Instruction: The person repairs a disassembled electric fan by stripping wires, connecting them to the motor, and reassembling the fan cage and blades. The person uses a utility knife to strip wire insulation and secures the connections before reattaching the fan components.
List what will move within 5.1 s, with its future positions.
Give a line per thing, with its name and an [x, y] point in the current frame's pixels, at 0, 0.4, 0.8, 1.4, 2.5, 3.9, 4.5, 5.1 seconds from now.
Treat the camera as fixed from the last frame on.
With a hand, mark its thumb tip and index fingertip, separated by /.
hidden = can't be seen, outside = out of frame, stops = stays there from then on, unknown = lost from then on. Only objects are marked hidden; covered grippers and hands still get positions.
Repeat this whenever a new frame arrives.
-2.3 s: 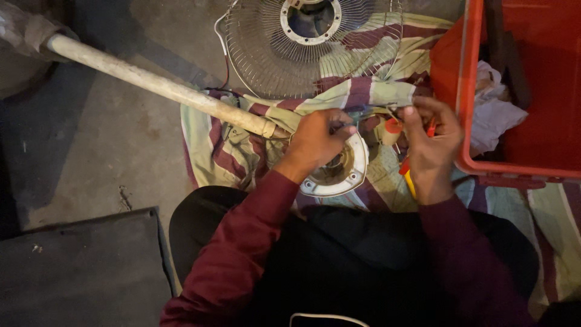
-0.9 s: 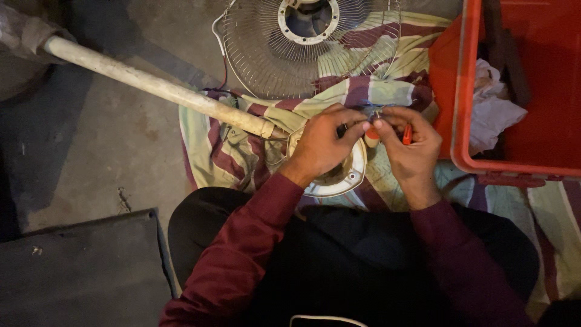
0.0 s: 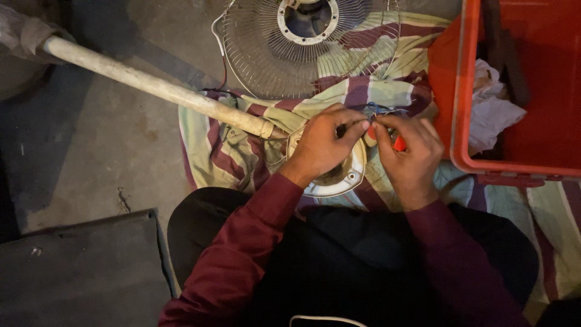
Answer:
red utility knife: [399, 144] [402, 142] [400, 152] [409, 142] [406, 147] [399, 147] [392, 156] [400, 151]
white cylindrical capacitor: [370, 136] [371, 138] [371, 137] hidden hidden hidden [361, 117] [366, 115]
thin blue and white wires: [373, 112] [373, 114] [379, 115] [381, 121] [373, 125] [365, 135] [363, 126] [367, 126]
left hand: [365, 127]/[365, 119] [367, 127]/[366, 117] [369, 131]/[369, 120] [377, 139]/[388, 115] [371, 137]/[375, 134] [353, 147]/[365, 130] [347, 136]/[358, 126] [348, 139]/[362, 126]
right hand: [377, 125]/[384, 118] [377, 124]/[383, 117] [379, 124]/[385, 109] [380, 132]/[382, 122] [378, 130]/[382, 121] [373, 137]/[377, 131] [373, 134]/[375, 126] [373, 138]/[380, 123]

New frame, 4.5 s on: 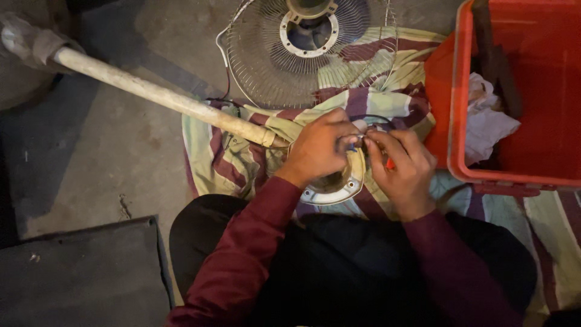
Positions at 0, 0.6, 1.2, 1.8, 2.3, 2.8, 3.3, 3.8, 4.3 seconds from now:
red utility knife: [390, 164] [397, 159] [397, 166] [397, 159] [397, 161] [396, 159] [397, 163] [391, 205] [394, 159]
thin blue and white wires: [361, 135] [365, 135] [362, 145] [362, 138] [365, 141] [365, 137] [365, 141] [368, 145] [364, 135]
right hand: [371, 143]/[374, 135] [371, 147]/[378, 132] [372, 147]/[379, 141] [373, 140]/[381, 136] [373, 144]/[377, 139] [376, 141]/[379, 132] [372, 142]/[377, 137] [381, 143]/[377, 152] [374, 139]/[379, 135]

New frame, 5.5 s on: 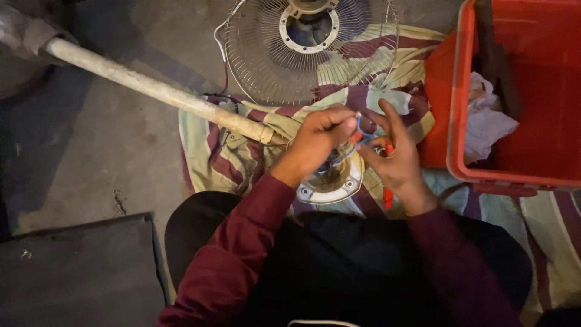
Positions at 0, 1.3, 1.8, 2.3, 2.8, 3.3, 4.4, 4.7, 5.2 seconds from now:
red utility knife: [388, 189] [377, 187] [375, 183] [374, 189] [382, 198] [363, 166] [383, 203] [375, 185] [363, 155]
white cylindrical capacitor: [355, 136] [369, 134] [372, 132] [363, 138] [343, 153] [333, 167] stops
thin blue and white wires: [363, 125] [347, 106] [344, 106] [335, 102] [335, 103] [324, 142] [332, 149] [325, 146] [325, 146]
left hand: [354, 124]/[362, 124] [328, 114]/[333, 105] [334, 105]/[334, 106] [321, 96]/[322, 99] [323, 93]/[323, 95] [322, 125]/[314, 124] [324, 142]/[322, 137] [315, 164]/[313, 124] [307, 154]/[305, 122]
right hand: [359, 148]/[382, 101] [372, 134]/[385, 103] [382, 123]/[381, 100] [366, 136]/[373, 111] [346, 155]/[356, 120] [342, 171]/[353, 123] [341, 157]/[359, 127] stops

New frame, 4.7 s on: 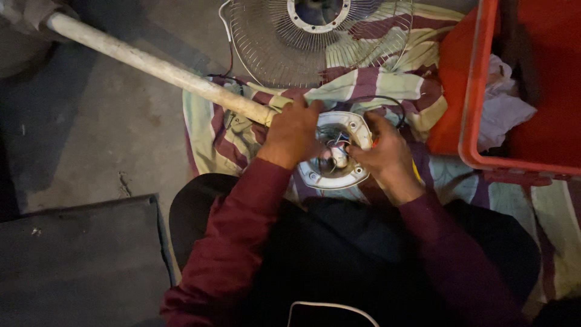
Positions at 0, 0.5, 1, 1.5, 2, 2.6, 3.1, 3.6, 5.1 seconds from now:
red utility knife: [389, 176] [375, 144] [404, 188] [396, 178] stops
white cylindrical capacitor: [339, 155] [341, 153] [340, 153] [343, 148] [369, 119] [412, 109] [420, 98] [431, 94] [421, 89]
white plastic motor housing: [333, 150] [335, 146] [336, 149] [345, 142] [367, 109] [407, 101] [412, 89] [426, 81] [413, 79]
thin blue and white wires: [334, 137] [334, 137] [334, 137] [343, 131] [362, 95] [390, 87] [396, 71] [409, 62] [396, 63]
left hand: [324, 153]/[323, 111] [316, 143]/[315, 109] [308, 148]/[308, 116] [325, 127]/[316, 112] [330, 94]/[334, 86] [357, 104]/[361, 87] [308, 60]/[310, 58] [304, 13]/[307, 9] [248, 43]/[237, 57]
right hand: [350, 149]/[370, 116] [350, 144]/[370, 116] [367, 127]/[379, 114] [384, 117]/[421, 96] [406, 114]/[392, 99] [435, 107]/[385, 91] [445, 101]/[400, 82] [460, 91]/[418, 70] [452, 84]/[411, 70]

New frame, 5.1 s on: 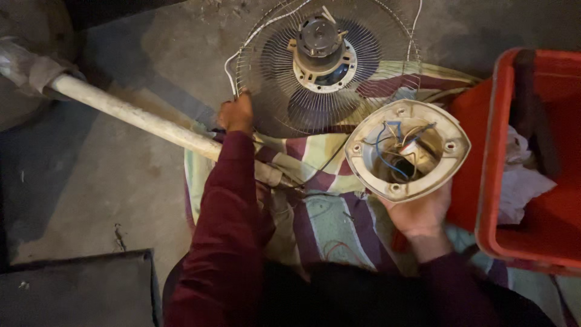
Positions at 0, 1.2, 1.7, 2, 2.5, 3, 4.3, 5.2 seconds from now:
white plastic motor housing: [408, 150] [393, 149] [408, 142] [415, 144] [408, 162] [397, 165] [392, 168] [401, 167]
wire fan cage with blue blades and motor: [325, 65] [329, 60] [332, 59] [377, 106] [494, 187] [449, 214] [373, 138] [391, 160]
thin blue and white wires: [390, 133] [372, 134] [387, 131] [396, 129] hidden hidden hidden hidden
left hand: [245, 89]/[234, 100] [221, 60]/[239, 63] [226, 40]/[222, 71] [269, 77]/[244, 101] [440, 222]/[387, 183] [410, 215]/[371, 204] [345, 137]/[345, 104] [344, 142]/[351, 110]
right hand: [448, 157]/[406, 135] [448, 156]/[409, 133] [466, 167]/[434, 140] [472, 173]/[436, 145] [444, 168]/[409, 152] [439, 165]/[408, 148] [434, 162]/[402, 147] [431, 166]/[400, 150]

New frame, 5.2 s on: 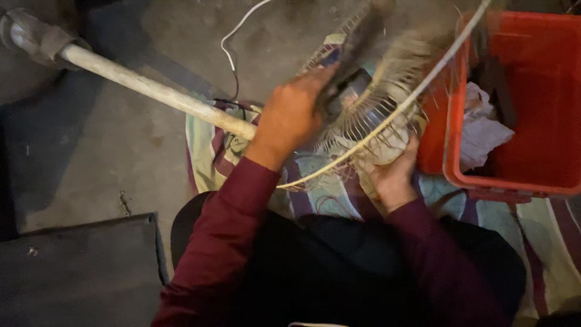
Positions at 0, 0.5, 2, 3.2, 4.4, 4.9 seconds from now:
white plastic motor housing: [386, 134] [366, 137] hidden [391, 133] [373, 133] [471, 100]
wire fan cage with blue blades and motor: [368, 95] [359, 98] [377, 132] [367, 111] [372, 98] [374, 83]
left hand: [330, 95]/[335, 65] [332, 113]/[350, 87] [389, 148]/[359, 102] [332, 103]/[324, 78] [374, 195]/[367, 157] [268, 175]/[283, 179]
right hand: [412, 131]/[385, 120] [399, 136]/[369, 124] [387, 122]/[372, 116] [429, 135]/[397, 120] [407, 137]/[381, 132] [533, 111]/[502, 69]

